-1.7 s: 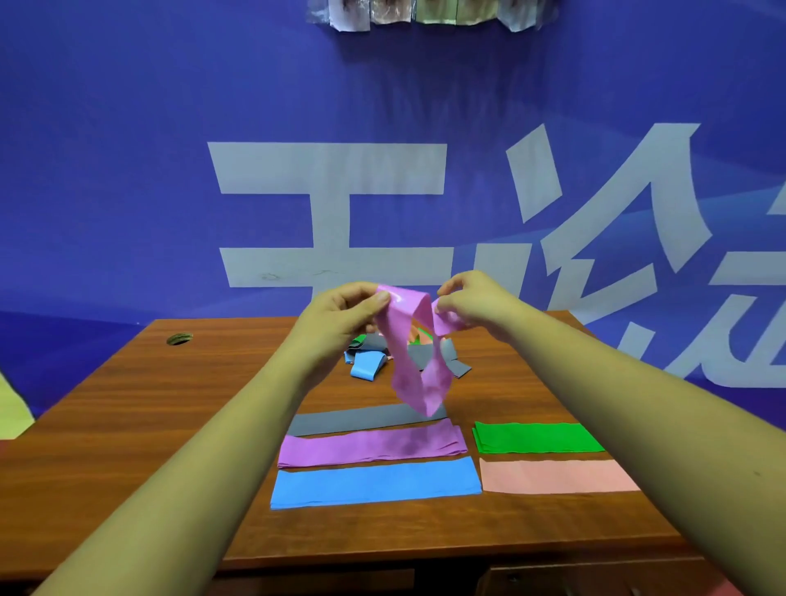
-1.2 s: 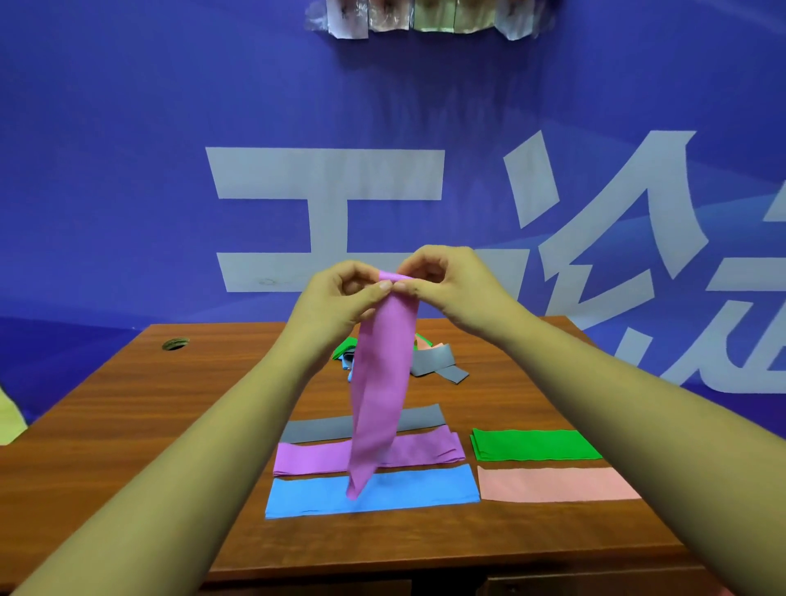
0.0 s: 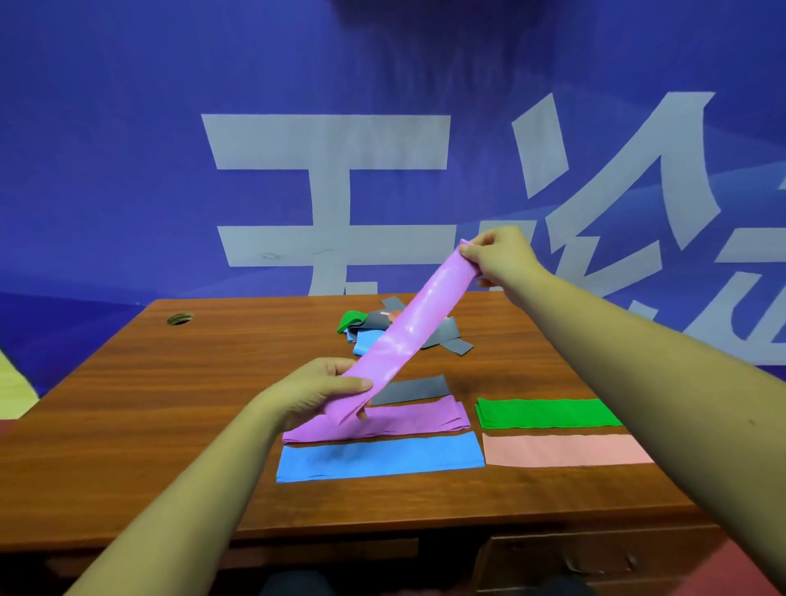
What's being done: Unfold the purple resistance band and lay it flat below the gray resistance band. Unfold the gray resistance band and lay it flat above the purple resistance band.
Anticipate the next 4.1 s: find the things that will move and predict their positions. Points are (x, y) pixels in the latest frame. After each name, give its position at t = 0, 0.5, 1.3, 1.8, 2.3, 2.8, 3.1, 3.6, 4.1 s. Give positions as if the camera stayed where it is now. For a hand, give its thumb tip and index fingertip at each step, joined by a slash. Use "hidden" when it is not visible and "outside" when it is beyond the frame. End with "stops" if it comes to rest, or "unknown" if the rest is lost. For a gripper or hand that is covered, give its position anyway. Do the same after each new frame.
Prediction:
purple resistance band: (405, 332) (384, 384) (370, 420) (371, 421) (379, 419) stops
gray resistance band: (441, 332) (441, 332) (441, 332) (441, 332) (441, 332) (424, 334) (422, 317) (417, 271) (412, 300)
left hand: (378, 388)/(378, 386) (303, 402)/(303, 398) (291, 423)/(282, 413) (286, 418)/(274, 405) (350, 349)/(352, 346) (409, 337)/(406, 330) (408, 306)/(412, 303) (404, 271)/(410, 266) (392, 316)/(386, 321)
right hand: (464, 245)/(465, 259) (461, 344)/(464, 347) (442, 400)/(450, 406) (453, 397)/(455, 396) (425, 335)/(426, 320) (436, 343)/(435, 324) (427, 322)/(426, 312) (455, 262)/(453, 259) (451, 250)/(460, 254)

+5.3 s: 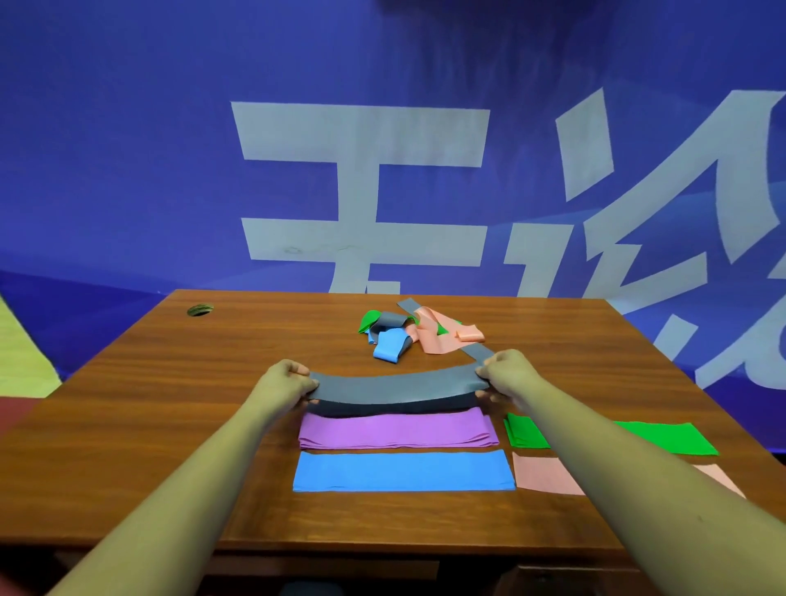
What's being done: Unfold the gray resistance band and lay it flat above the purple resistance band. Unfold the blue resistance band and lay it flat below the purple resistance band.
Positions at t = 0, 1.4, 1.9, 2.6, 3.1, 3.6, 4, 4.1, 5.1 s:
blue resistance band: (391, 344) (391, 344) (393, 338) (412, 284) (440, 305) (480, 361) (438, 410) (425, 421) (399, 433)
left hand: (312, 384)/(307, 379) (359, 349)/(362, 349) (384, 343)/(382, 344) (414, 273)/(412, 259) (435, 236)/(436, 241) (450, 276)/(455, 268) (445, 319)/(448, 316) (440, 339)/(439, 329) (316, 479)/(316, 469)
right hand: (479, 370)/(480, 371) (418, 350)/(419, 352) (399, 344)/(401, 348) (427, 212)/(428, 212) (463, 231)/(444, 264) (479, 282)/(481, 298) (462, 320)/(464, 312) (457, 322)/(461, 329) (501, 398)/(499, 394)

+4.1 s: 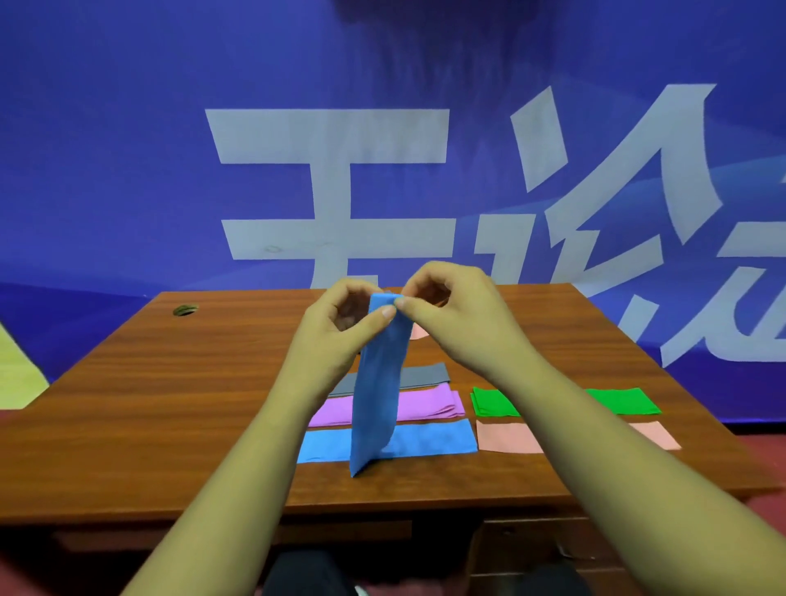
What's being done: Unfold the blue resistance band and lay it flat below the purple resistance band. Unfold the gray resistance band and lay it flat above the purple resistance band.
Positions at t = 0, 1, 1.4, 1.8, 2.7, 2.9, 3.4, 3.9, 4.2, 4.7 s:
blue resistance band: (378, 381) (368, 402) (364, 441) (367, 442) (376, 445) stops
gray resistance band: (353, 330) (353, 330) (353, 330) (353, 330) (353, 330) (353, 330) (361, 319) (334, 293) (348, 321) (368, 352)
left hand: (389, 311)/(389, 302) (292, 445)/(294, 439) (275, 441)/(267, 439) (265, 440)/(264, 438) (313, 380)/(314, 370) (334, 351)/(343, 336) (348, 324)/(348, 313) (332, 287)/(332, 293) (342, 352)/(336, 346) (304, 359)/(302, 357)
right hand: (402, 295)/(406, 301) (456, 367)/(455, 364) (452, 420)/(456, 421) (451, 431)/(457, 422) (387, 369)/(390, 361) (375, 354)/(382, 346) (376, 318)/(379, 320) (381, 244)/(373, 244) (392, 255)/(383, 256) (446, 316)/(447, 316)

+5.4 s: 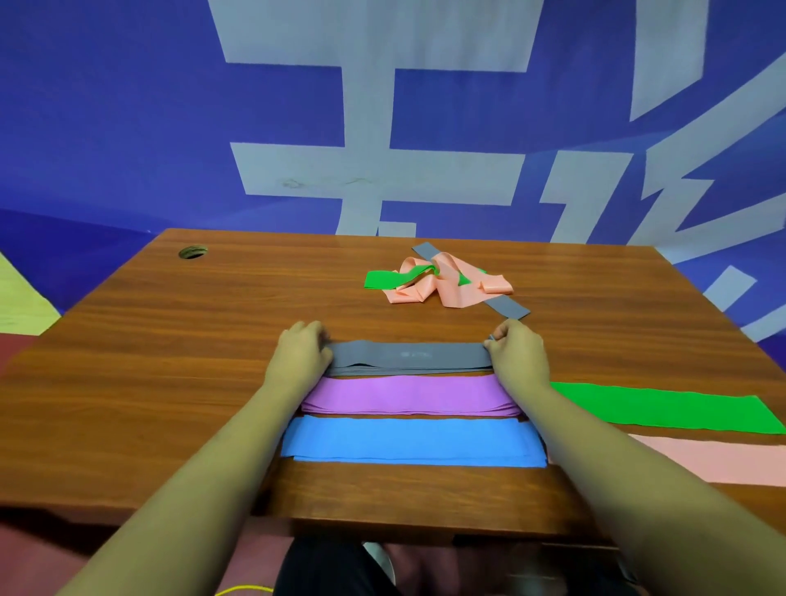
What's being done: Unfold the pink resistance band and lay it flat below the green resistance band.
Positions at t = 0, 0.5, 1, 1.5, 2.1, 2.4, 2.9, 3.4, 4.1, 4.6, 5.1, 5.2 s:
pink resistance band: (467, 284) (467, 284) (471, 284) (499, 208) (526, 272) (562, 392) (546, 425) (535, 397) (581, 369) (653, 444) (664, 457) (661, 457)
left hand: (321, 355)/(323, 343) (406, 296)/(407, 292) (443, 282)/(451, 268) (481, 238)/(464, 201) (590, 215)/(569, 187) (613, 309)/(588, 273) (562, 389)/(563, 363) (555, 404)/(557, 385) (495, 429)/(498, 413) (540, 425)/(535, 410) (567, 428)/(569, 412) (567, 427)/(569, 417)
right hand: (490, 340)/(495, 344) (497, 295)/(501, 286) (497, 276)/(494, 275) (520, 143)/(519, 150) (605, 117)/(621, 117) (589, 245)/(591, 243) (587, 333)/(579, 331) (561, 285)/(560, 286) (713, 276)/(708, 282) (785, 434)/outside outside outside

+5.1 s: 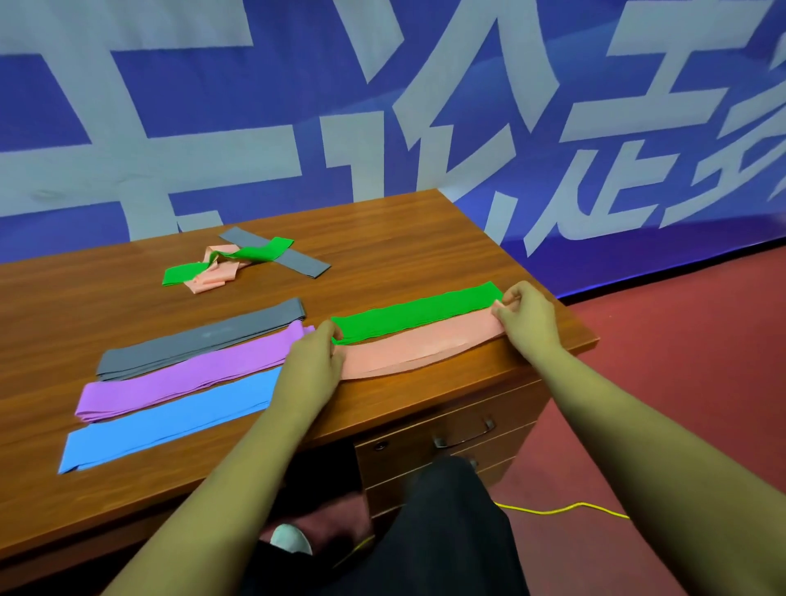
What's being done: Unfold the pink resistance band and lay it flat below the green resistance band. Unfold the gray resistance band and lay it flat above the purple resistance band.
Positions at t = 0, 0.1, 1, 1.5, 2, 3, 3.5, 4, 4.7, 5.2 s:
pink resistance band: (421, 345) (421, 345) (417, 337) (371, 340) stops
gray resistance band: (280, 253) (280, 253) (280, 253) (280, 253) (263, 241) (268, 235) (252, 352) (264, 344) (263, 340) (216, 329)
left hand: (340, 348)/(340, 335) (339, 347)/(342, 339) (367, 361)/(370, 348) (299, 297)/(300, 294) (294, 265)/(296, 263) (265, 209)/(266, 221) (260, 319)/(256, 333) (216, 405)/(233, 372) (165, 377)/(172, 362) (103, 344)/(100, 332)
right hand: (496, 305)/(504, 303) (497, 309)/(502, 310) (431, 347)/(419, 332) (370, 295)/(368, 288) (320, 270)/(315, 266) (314, 181)/(315, 189) (273, 306)/(290, 289) (294, 269)/(308, 265) (338, 279)/(350, 286) (299, 289)/(304, 291)

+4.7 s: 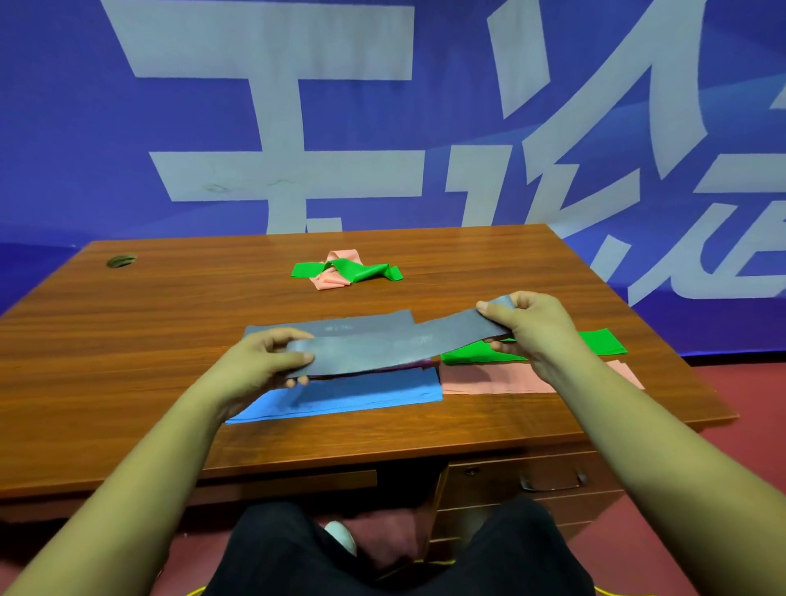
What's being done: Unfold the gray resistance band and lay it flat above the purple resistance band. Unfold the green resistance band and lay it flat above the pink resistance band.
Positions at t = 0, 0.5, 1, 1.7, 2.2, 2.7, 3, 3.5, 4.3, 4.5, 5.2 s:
gray resistance band: (399, 345) (346, 326) (327, 330) (335, 327) stops
green resistance band: (349, 270) (349, 270) (349, 270) (349, 270) (323, 241) (330, 212) (314, 216) (322, 293) (371, 372) (365, 364) (436, 358)
left hand: (318, 361)/(318, 349) (258, 321)/(256, 311) (254, 336)/(246, 329) (298, 282)/(301, 279) (325, 288)/(324, 286) (320, 238)/(328, 247) (361, 276)/(367, 261) (339, 300)/(351, 306) (375, 321)/(390, 313) (387, 324)/(388, 324) (449, 344)/(445, 323)
right hand: (477, 303)/(487, 311) (424, 304)/(428, 306) (397, 306)/(405, 300) (381, 276)/(385, 269) (369, 251)/(364, 253) (366, 207)/(363, 210) (366, 236)/(370, 242) (389, 347)/(386, 336) (373, 290)/(372, 301) (380, 282)/(382, 286) (425, 271)/(439, 274)

